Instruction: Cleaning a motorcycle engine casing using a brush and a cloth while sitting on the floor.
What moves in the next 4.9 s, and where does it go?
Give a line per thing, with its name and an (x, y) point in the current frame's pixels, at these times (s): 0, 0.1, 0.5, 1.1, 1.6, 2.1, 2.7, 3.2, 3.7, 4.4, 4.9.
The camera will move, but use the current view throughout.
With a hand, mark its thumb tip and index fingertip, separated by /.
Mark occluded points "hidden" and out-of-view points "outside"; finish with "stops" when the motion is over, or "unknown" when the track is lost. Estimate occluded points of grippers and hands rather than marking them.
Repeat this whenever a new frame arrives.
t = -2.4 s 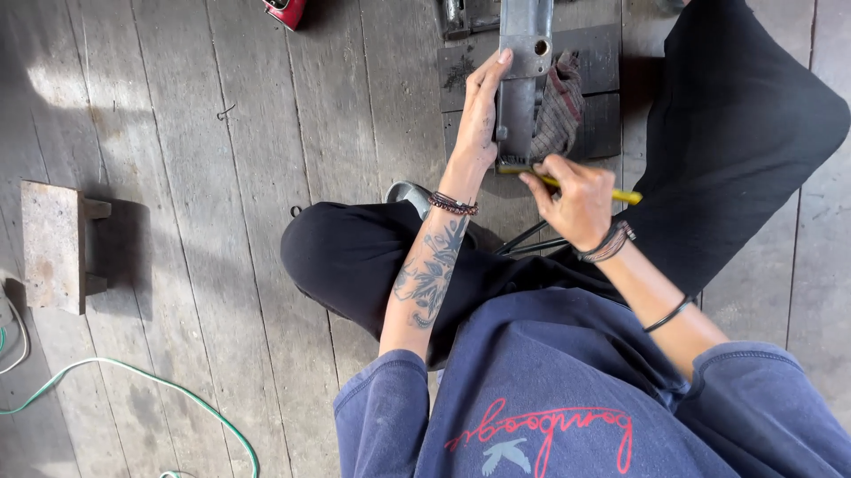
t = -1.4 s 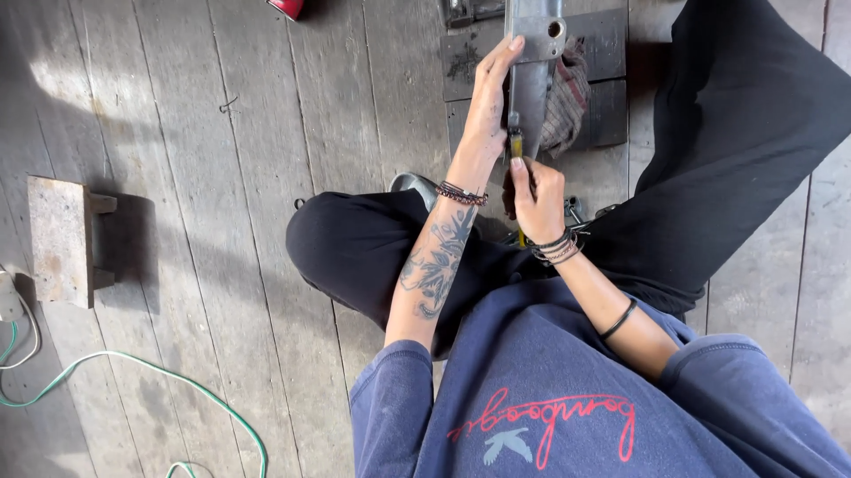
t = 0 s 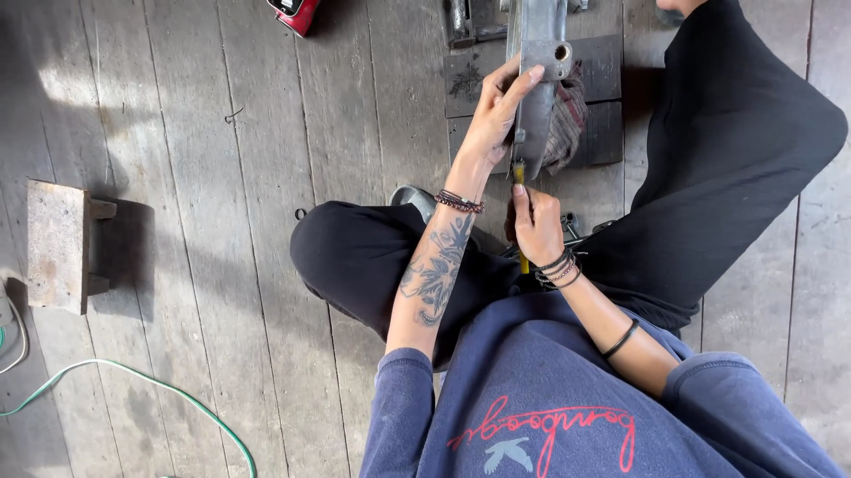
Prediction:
grey metal engine casing: (539, 69) (538, 73) (538, 80) (539, 72) (536, 71) (525, 72) (517, 71) (510, 70) (518, 73) (509, 72) (508, 71)
yellow-handled brush: (521, 212) (523, 212) (534, 210) (545, 204) (586, 179) (586, 154) (558, 138) (586, 100) (599, 79) (586, 83) (583, 80)
left hand: (537, 76)/(540, 52) (537, 81)/(543, 59) (542, 82)/(554, 63) (533, 80)/(526, 63) (532, 78)/(528, 60) (511, 75)/(509, 66) (500, 73)/(503, 63) (490, 71)/(491, 63) (503, 73)/(511, 58) (493, 76)/(495, 67) (491, 78)/(494, 67)
right hand: (518, 189)/(516, 215) (517, 186)/(521, 209) (528, 183)/(530, 211) (530, 185)/(524, 187) (552, 165)/(565, 176) (543, 181)/(564, 163) (520, 177)/(540, 156) (538, 137)/(568, 118) (552, 117)/(585, 99) (545, 112)/(574, 98) (546, 105)/(571, 92)

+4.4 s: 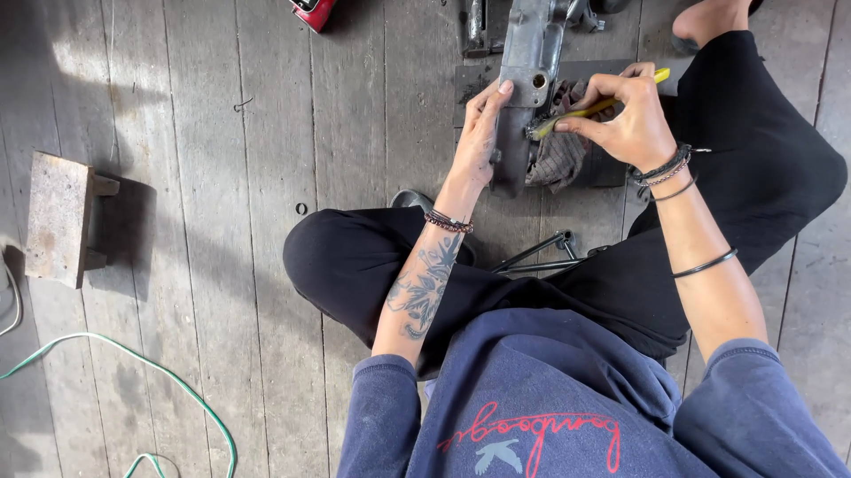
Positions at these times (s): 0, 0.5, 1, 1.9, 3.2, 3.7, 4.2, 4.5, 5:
yellow-handled brush: (598, 105) (596, 101) (604, 98) (585, 131) (528, 187) (552, 156) (558, 171) (540, 149) (545, 146)
left hand: (507, 91)/(509, 80) (504, 92)/(508, 79) (504, 89)/(508, 83) (503, 91)/(507, 84) (496, 92)/(497, 82) (496, 88)/(502, 78) (514, 93)/(516, 84) (525, 97)/(523, 88) (532, 104)/(535, 96)
right hand: (556, 129)/(585, 119) (557, 123)/(583, 112) (561, 120)/(587, 109) (559, 135)/(571, 134) (519, 177)/(522, 178) (555, 153)/(559, 146) (555, 173)/(549, 148) (540, 155)/(536, 127) (546, 139)/(546, 115)

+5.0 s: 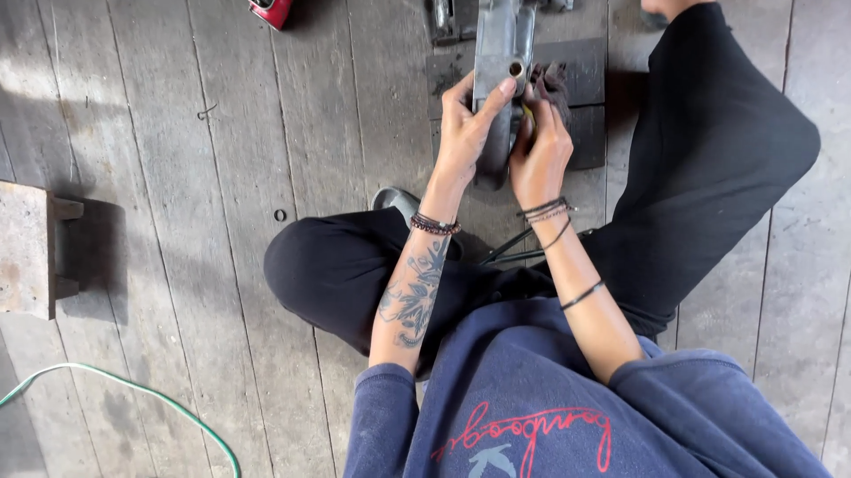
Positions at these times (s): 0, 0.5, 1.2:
grey metal engine casing: (500, 77) (495, 66) (464, 70)
yellow-handled brush: (527, 130) (524, 142) (499, 183)
left hand: (510, 88)/(513, 78) (502, 79)/(504, 72) (462, 80)/(440, 48)
right hand: (527, 123)/(525, 97) (526, 147)/(518, 124) (485, 177)/(489, 169)

